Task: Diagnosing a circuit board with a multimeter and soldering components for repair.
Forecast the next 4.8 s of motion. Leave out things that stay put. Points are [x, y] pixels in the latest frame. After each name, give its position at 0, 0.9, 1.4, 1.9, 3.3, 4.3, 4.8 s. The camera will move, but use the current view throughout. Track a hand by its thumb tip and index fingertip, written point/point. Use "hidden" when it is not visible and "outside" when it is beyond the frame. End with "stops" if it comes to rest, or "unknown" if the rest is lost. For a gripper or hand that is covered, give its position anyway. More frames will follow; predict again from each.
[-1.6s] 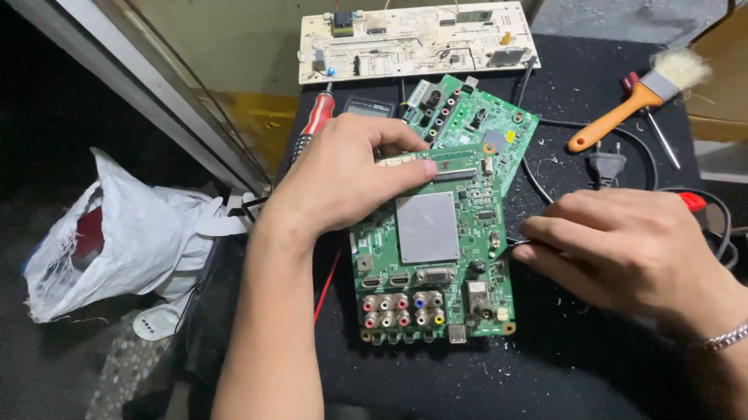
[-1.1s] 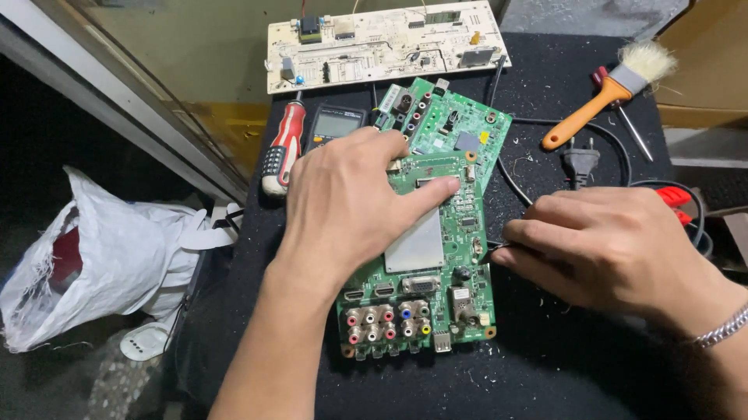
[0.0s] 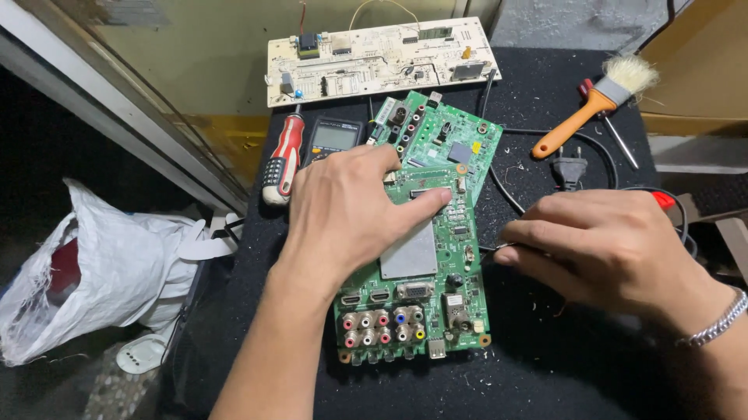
red utility knife: [660, 202] [666, 240] [657, 239] [657, 246] [660, 249] [653, 254] [650, 256]
left hand: [451, 189]/[381, 203] [442, 190]/[384, 193] [440, 190]/[379, 203] stops
right hand: [497, 259]/[506, 240] [520, 281]/[541, 279] [513, 280]/[531, 280] [510, 281]/[529, 284] [510, 280]/[527, 282] [500, 283]/[507, 275] [488, 287]/[507, 281]

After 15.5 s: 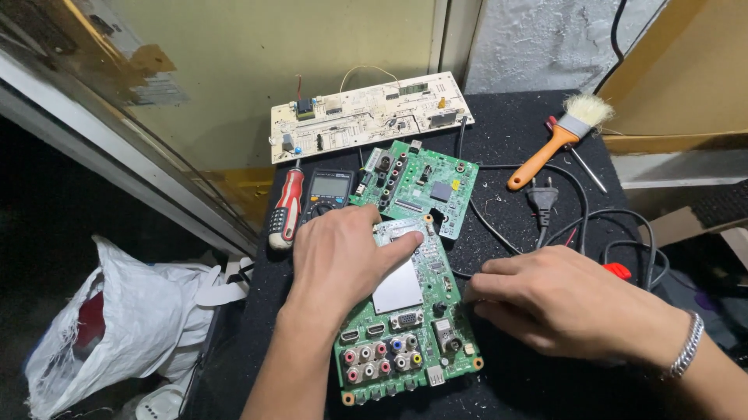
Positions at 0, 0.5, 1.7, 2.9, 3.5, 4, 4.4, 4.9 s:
large green circuit board with silver heatsink: [401, 304] [400, 304] outside [453, 345] stops
red utility knife: [616, 271] [614, 271] [550, 232] stops
blue solder spool: hidden hidden [400, 326] outside outside [371, 389] [384, 390] [385, 394]
orange-handled soldering iron: hidden hidden hidden hidden hidden [577, 268] [604, 273] [647, 281]
left hand: [419, 232]/[366, 251] [419, 234]/[365, 250] [297, 404]/outside outside/[541, 389] outside [361, 344]/[376, 358] [387, 356]/[389, 367] [396, 371]/[393, 373]
right hand: [477, 312]/[489, 306] [474, 315]/[494, 310] [450, 298]/[432, 246] outside outside [602, 279]/[578, 280] [571, 254]/[558, 252] [623, 287]/[601, 278]

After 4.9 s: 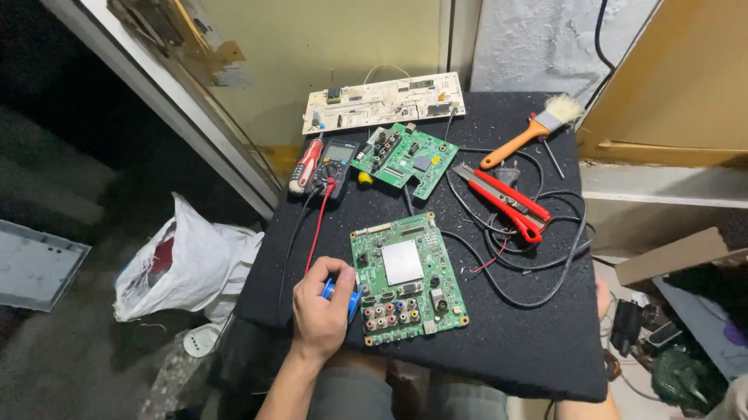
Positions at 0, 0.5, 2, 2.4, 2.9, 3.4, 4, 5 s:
large green circuit board with silver heatsink: [406, 276] [406, 276] [388, 230] [391, 230] [391, 223] stops
orange-handled soldering iron: [618, 273] [660, 282] outside [597, 218] [554, 236] [542, 246] [538, 246] [535, 246]
left hand: [347, 270]/[348, 277] [357, 290]/[347, 293] [378, 255]/[363, 244] [389, 210]/[379, 206] [403, 217]/[387, 223] [407, 224]/[386, 230] stops
right hand: [603, 282]/[586, 274] [688, 323]/[682, 311] outside [634, 207]/[631, 231] [585, 217]/[570, 232] [569, 228]/[560, 241] [565, 228]/[558, 242] [562, 228]/[553, 240]

